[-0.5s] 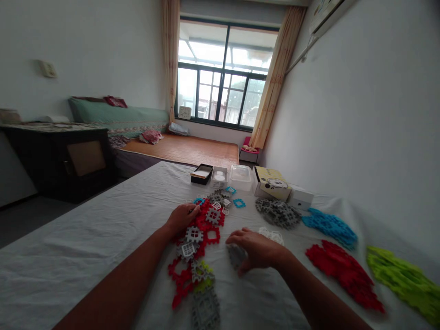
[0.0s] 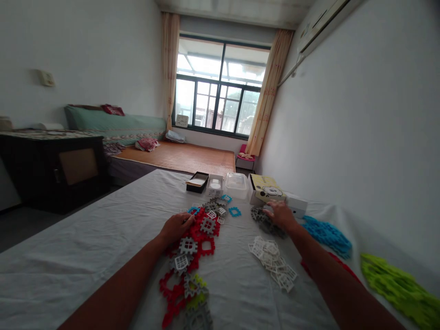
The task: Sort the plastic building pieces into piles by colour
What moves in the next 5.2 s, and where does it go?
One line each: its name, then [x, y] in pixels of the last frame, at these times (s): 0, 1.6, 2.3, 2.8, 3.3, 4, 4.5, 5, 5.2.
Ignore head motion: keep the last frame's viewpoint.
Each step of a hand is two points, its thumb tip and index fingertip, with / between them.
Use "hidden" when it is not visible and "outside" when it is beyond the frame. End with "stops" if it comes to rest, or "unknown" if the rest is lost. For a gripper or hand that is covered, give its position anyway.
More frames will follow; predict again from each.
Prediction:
blue smooth square frame: [234, 212] [234, 212] [234, 212] [227, 225] [227, 237] stops
blue toothed square frame: [193, 212] [200, 210] [189, 223] stops
left hand: [194, 217]/[194, 225] [196, 213]/[202, 212] [192, 211]/[198, 218] [190, 210]/[194, 216] [190, 210]/[194, 217] [193, 213]/[196, 219] stops
right hand: [264, 210]/[263, 205] [215, 201]/[212, 202] [204, 256]/[192, 253] [234, 228]/[232, 219] [227, 205]/[222, 203] [243, 218]/[239, 217] [229, 234]/[222, 227] [234, 233]/[228, 228] [250, 228]/[247, 229]

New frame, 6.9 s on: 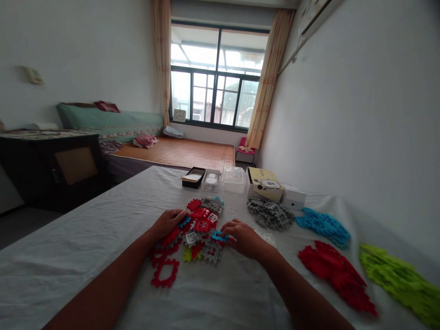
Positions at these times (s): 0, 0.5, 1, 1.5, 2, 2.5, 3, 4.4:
blue smooth square frame: [219, 237] [311, 212] [302, 218] [302, 217] [305, 215] [309, 213] hidden hidden
red toothed triangle: [224, 240] [224, 240] [224, 240] [224, 240] [224, 240] [224, 240] [224, 240] [226, 229]
right hand: [224, 242]/[217, 241] [315, 210]/[314, 208] [304, 224]/[300, 221] [308, 222]/[302, 215] unknown

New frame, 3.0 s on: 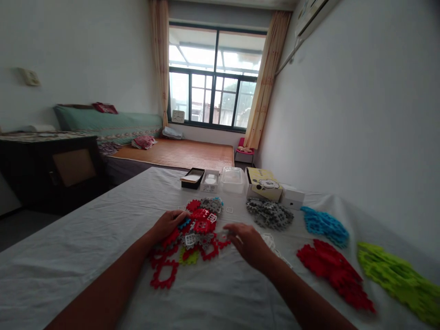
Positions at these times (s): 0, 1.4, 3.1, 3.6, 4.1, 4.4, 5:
red toothed triangle: [223, 243] [226, 231] hidden hidden hidden hidden hidden
red lattice square: [202, 226] [202, 226] [202, 226] [203, 227] [301, 235] hidden hidden
right hand: [230, 238]/[225, 234] [233, 234]/[229, 233] [263, 227]/[255, 219] [205, 234]/[198, 233] [298, 224]/[297, 229] [282, 232]/[280, 234] [238, 220]/[236, 219]

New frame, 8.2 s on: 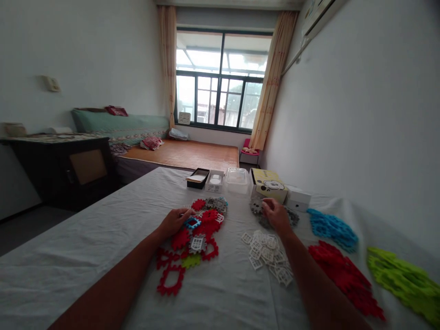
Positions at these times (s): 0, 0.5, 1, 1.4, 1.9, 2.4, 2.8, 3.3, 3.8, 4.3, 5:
small red toothed piece: hidden hidden [218, 232] [224, 229] [254, 209] [263, 211] [263, 211] [263, 211] [263, 211] [265, 208] [289, 246]
red toothed square frame: hidden hidden hidden hidden [212, 229] [209, 232] [213, 230] [261, 231] hidden hidden hidden
white square window piece: [219, 218] [223, 234] [227, 253] stops
right hand: [264, 203]/[263, 201] [219, 236]/[213, 221] [232, 248]/[230, 244] [224, 240]/[223, 221] [255, 208]/[256, 205] [213, 242]/[206, 224] [217, 233]/[212, 229] [260, 225]/[259, 228] [288, 220]/[290, 220] [269, 211]/[264, 205] [293, 252]/[284, 241]

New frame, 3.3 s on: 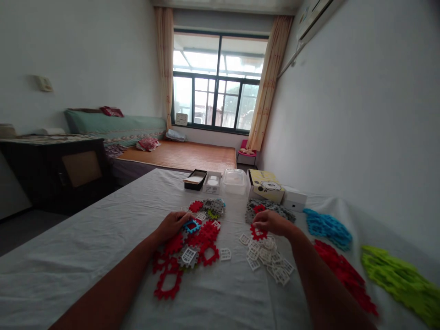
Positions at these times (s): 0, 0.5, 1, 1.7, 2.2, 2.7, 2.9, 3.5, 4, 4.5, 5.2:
small red toothed piece: [259, 209] [259, 209] [262, 208] [285, 246] hidden hidden hidden hidden hidden hidden hidden
right hand: [257, 225]/[256, 228] [284, 220]/[287, 220] [266, 211]/[261, 206] [289, 251]/[281, 241] [310, 245]/[309, 234] [320, 272]/[314, 254] [270, 223]/[269, 215] [260, 220]/[258, 211] [257, 263]/[250, 246] [355, 245]/[345, 237] [365, 254]/[355, 246]

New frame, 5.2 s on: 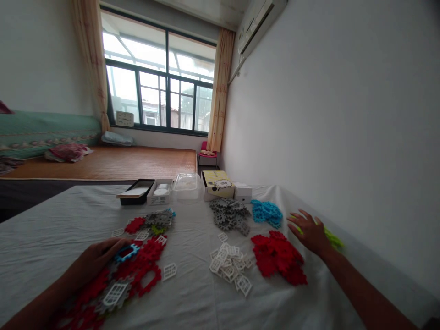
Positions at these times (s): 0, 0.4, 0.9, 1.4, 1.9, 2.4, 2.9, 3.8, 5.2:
red toothed arch frame: outside outside outside outside outside outside outside [147, 304] [147, 304]
blue toothed square frame: [126, 252] [126, 252] [135, 255] [165, 251] [165, 251] [165, 251] [163, 252] [159, 249] [159, 249]
white arched window piece: [115, 294] [115, 294] [115, 294] [115, 294] [115, 294] [115, 294] [170, 316] [186, 281] [188, 274]
solid grey toothed square: [115, 299] [115, 299] [115, 299] [115, 299] [115, 299] [115, 299] [169, 321] [184, 284] [184, 284]
red toothed triangle: hidden hidden outside outside outside [85, 329] [100, 323] [109, 315] [109, 315]
left hand: [126, 243]/[133, 242] [128, 243]/[133, 243] [137, 241]/[145, 246] [148, 214]/[152, 213] [149, 248]/[160, 234] outside/[110, 321] outside/[189, 290] [138, 235]/[146, 235] [139, 239]/[148, 240]
right hand: [288, 230]/[283, 224] [268, 253]/[262, 241] [224, 277]/[216, 261] [238, 263]/[231, 249] [228, 271]/[223, 256] [246, 275]/[243, 244] [218, 262]/[212, 244] [211, 251]/[209, 248] [193, 269]/[191, 262]

